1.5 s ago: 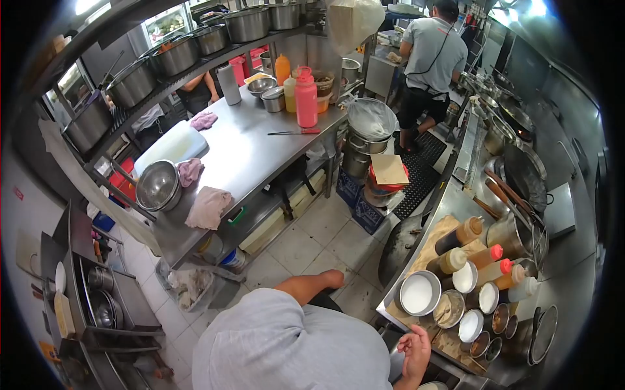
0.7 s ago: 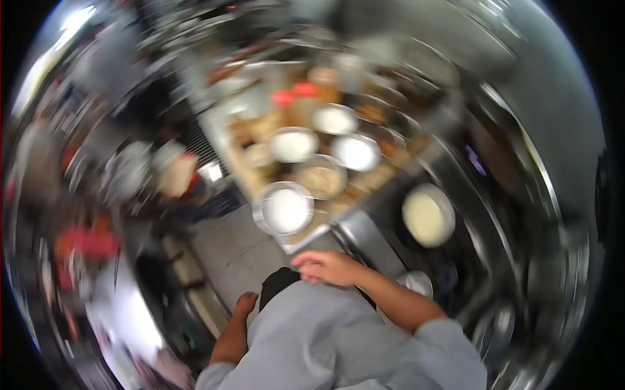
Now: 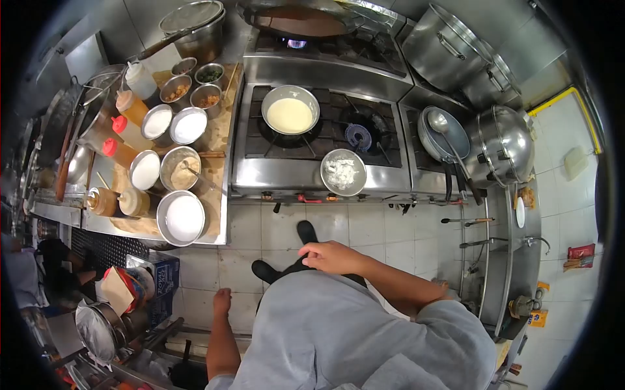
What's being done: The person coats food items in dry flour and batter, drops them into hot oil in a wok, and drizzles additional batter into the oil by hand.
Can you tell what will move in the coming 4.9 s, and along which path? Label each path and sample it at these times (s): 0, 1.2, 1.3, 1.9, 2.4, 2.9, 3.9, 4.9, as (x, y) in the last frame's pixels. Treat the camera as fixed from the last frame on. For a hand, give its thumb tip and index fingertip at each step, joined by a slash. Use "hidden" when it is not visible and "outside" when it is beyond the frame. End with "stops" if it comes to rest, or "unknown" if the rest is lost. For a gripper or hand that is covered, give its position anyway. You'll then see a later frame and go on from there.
metal bowl of batter: (290, 111) (290, 111) (290, 111) (290, 111) (290, 111) (290, 111) (298, 55) outside
left hand: (229, 291)/(230, 293) (283, 287)/(281, 289) (290, 289)/(286, 290) (304, 228)/(299, 224) (319, 168)/(310, 174) (279, 127)/(273, 128) (278, 69)/(278, 65) outside
right hand: (306, 262)/(303, 255) (371, 230)/(359, 224) (366, 236)/(353, 230) (286, 223)/(235, 202) (386, 144)/(379, 136) (364, 167)/(357, 157) (302, 70)/(290, 68) outside

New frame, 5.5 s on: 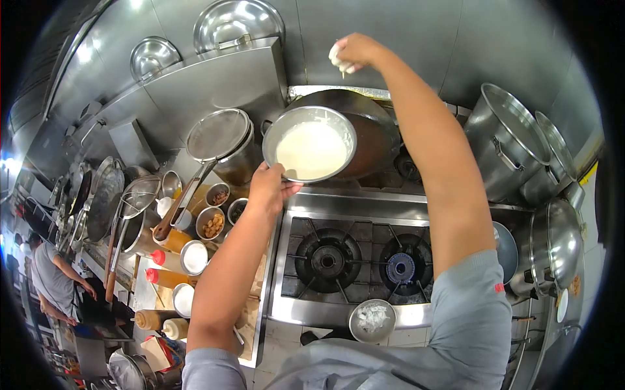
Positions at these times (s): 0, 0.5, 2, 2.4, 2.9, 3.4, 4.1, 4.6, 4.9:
metal bowl of batter: (310, 144) (291, 163) (325, 260) stops
left hand: (284, 166)/(285, 160) (264, 187)/(267, 180) (312, 280)/(308, 268) (313, 275)/(309, 268) (296, 303)/(299, 299) (275, 352)/(280, 351) (293, 358)/(298, 356) (358, 333)/(354, 334) (359, 329)/(354, 330)
right hand: (339, 60)/(333, 61) (339, 34)/(336, 35) (327, 281)/(326, 270) (320, 249)/(317, 238) (323, 239)/(322, 233) (368, 300)/(368, 295) (374, 310)/(372, 307) (380, 312)/(378, 308) (382, 311)/(380, 306)

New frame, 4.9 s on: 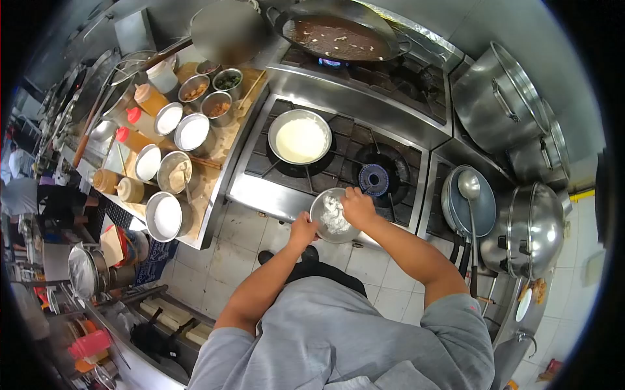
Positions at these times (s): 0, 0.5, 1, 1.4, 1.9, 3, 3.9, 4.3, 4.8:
small metal bowl of flour: (336, 215) (320, 193) (284, 199) stops
long coated shrimp: hidden hidden hidden (283, 189) (282, 187) (286, 181) (271, 166) (268, 150) (276, 140)
left hand: (319, 222)/(313, 222) (301, 202)/(295, 201) (268, 207)/(262, 209) (266, 209)/(263, 211) (273, 199)/(271, 183) (281, 190)/(286, 188) (270, 178)/(280, 175) (273, 172)/(278, 154) (281, 169)/(283, 161)
right hand: (346, 207)/(345, 201) (327, 191)/(330, 181) (297, 194)/(295, 184) (293, 188)/(292, 183) (287, 181)/(286, 178) (292, 172)/(290, 169) (274, 160)/(272, 154) (267, 137)/(268, 129) (273, 111)/(273, 107)

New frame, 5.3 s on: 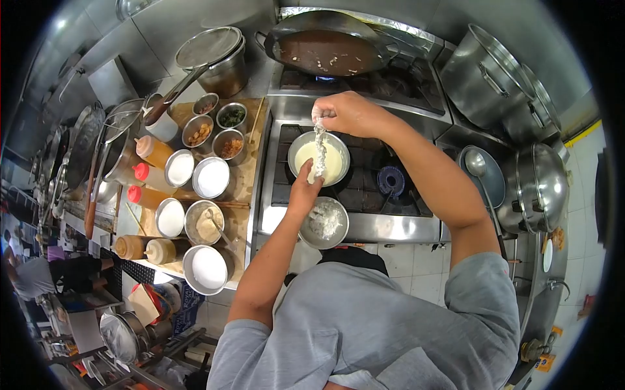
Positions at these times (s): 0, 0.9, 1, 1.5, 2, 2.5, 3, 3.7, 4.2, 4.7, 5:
metal bowl of batter: (319, 159) (318, 157) (319, 157) (311, 154) (313, 159) (315, 164) (305, 167) (307, 166) (304, 159) (297, 109) (286, 68)
long coated shrimp: (319, 154) (317, 154) (317, 155) (312, 149) (312, 140) (314, 158) (294, 142) (305, 160) (305, 178) (301, 81) (295, 25)
left hand: (320, 177)/(313, 164) (301, 171)/(299, 170) (301, 172)/(300, 168) (293, 172)/(292, 162) (290, 181)/(281, 162) (292, 186)/(284, 168) (283, 191)/(273, 173) (284, 188)/(275, 171) (280, 183)/(274, 165) (275, 131)/(271, 120) (263, 93)/(259, 83)
right hand: (325, 124)/(320, 120) (327, 172)/(325, 171) (327, 173)/(326, 173) (325, 150)/(323, 147) (321, 109)/(317, 106) (317, 150)/(315, 148) (308, 108)/(302, 103) (308, 144)/(306, 141) (319, 187)/(319, 185) (311, 56)/(306, 57) outside

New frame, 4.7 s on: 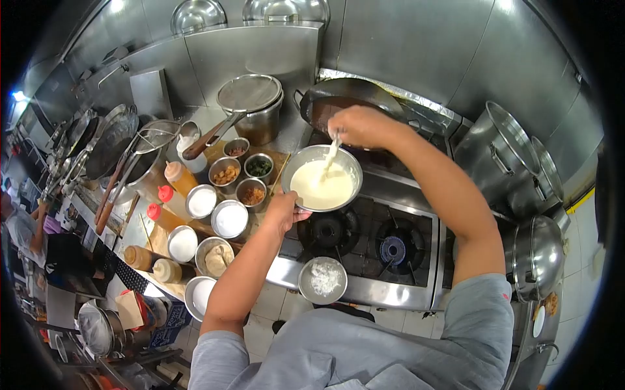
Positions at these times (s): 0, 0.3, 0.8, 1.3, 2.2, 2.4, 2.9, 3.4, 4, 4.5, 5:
metal bowl of batter: (321, 178) (318, 140) (315, 122) (313, 113) (299, 137) (294, 154) (289, 186) (292, 197) (294, 205) (293, 213) (289, 240)
long coated shrimp: (330, 158) (334, 104) (331, 87) (333, 76) (327, 85) (330, 94) (349, 111) (361, 119) (371, 122) stops
left hand: (298, 194)/(296, 183) (294, 158)/(292, 146) (294, 139)/(291, 129) (294, 129)/(290, 120) (278, 153)/(275, 147) (274, 172)/(270, 165) (271, 205)/(264, 195) (276, 216)/(271, 206) (277, 224)/(272, 214) (276, 235)/(270, 222) (269, 262)/(267, 249)
right hand: (342, 137)/(338, 137) (345, 76)/(339, 76) (342, 58)/(335, 59) (344, 43)/(339, 43) (333, 61)/(330, 60) (335, 75)/(333, 74) (358, 96)/(357, 94) (379, 107)/(379, 107) (395, 121)/(393, 119) (420, 123)/(419, 121) (383, 211)/(382, 204)

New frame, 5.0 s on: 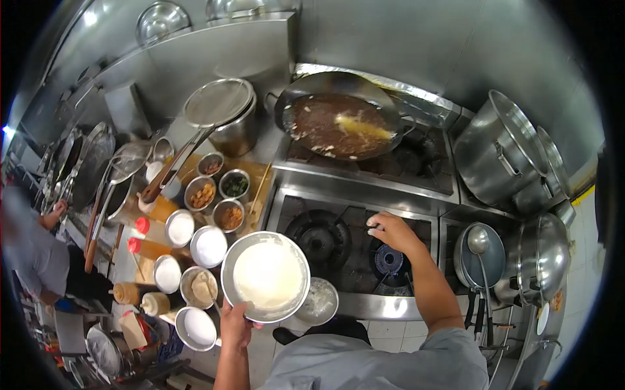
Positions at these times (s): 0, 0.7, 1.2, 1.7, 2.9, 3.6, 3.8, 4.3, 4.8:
metal bowl of batter: (266, 277) (235, 320) (241, 306) (255, 295) (255, 297) (251, 307) (248, 313) (239, 327) (243, 337)
wooden chopstick: (261, 186) (265, 187) (334, 137) (379, 110) (371, 114) (263, 184) (260, 188) stops
left hand: (246, 303)/(244, 287) (227, 349)/(219, 334) (229, 336)/(222, 319) (240, 325)/(233, 307) (241, 327)/(233, 309) (236, 335)/(229, 319) (234, 340)/(227, 324) (222, 348)/(219, 333) (224, 358)/(222, 342)
right hand: (372, 232)/(372, 224) (258, 210)/(253, 206) (348, 136)/(345, 125) (383, 96)/(384, 93) (374, 103)/(373, 99) (261, 212)/(258, 208) (252, 214)/(248, 210) (322, 294)/(324, 290) (312, 296)/(313, 290)

